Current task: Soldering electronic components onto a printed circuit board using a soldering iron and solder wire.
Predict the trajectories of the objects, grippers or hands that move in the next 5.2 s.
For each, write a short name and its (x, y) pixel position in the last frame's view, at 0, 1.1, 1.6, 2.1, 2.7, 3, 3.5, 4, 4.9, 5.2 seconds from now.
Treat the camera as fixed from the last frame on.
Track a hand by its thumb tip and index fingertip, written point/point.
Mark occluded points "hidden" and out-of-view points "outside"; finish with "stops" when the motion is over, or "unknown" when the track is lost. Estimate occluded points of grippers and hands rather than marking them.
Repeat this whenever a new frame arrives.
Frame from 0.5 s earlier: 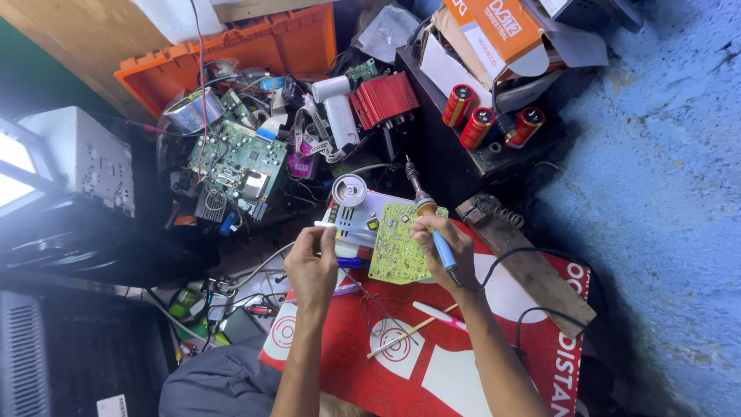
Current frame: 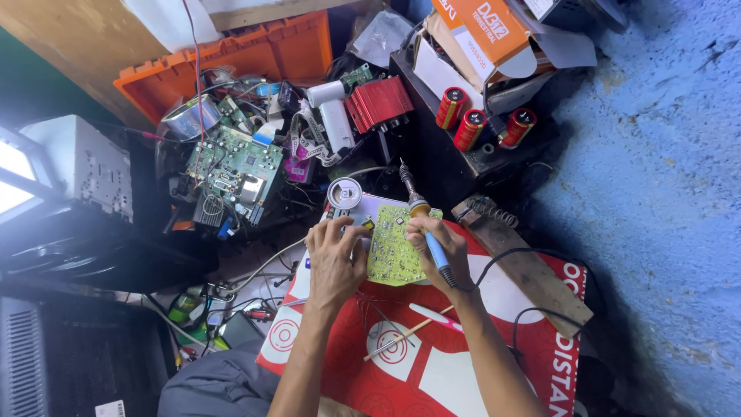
pink and white toothbrush: (443, 320) (443, 320) (450, 327) (406, 318) (356, 277) (359, 271) (357, 260) (361, 261) (394, 337) (421, 323)
left hand: (359, 243)/(367, 233) (396, 299)/(390, 304) (433, 327)/(439, 322) (364, 341)/(376, 318) (340, 313)/(338, 301) (345, 306)/(344, 297) (343, 296)/(339, 287) (345, 301)/(343, 291) (373, 340)/(360, 337) (404, 333)/(401, 320)
right hand: (407, 233)/(407, 226) (412, 241)/(411, 227) (413, 239)/(410, 231) (421, 240)/(421, 230) (398, 247)/(405, 228) (397, 247)/(404, 226) (399, 247)/(406, 224) (399, 248)/(406, 223) (412, 234)/(410, 221) (412, 235)/(415, 220)

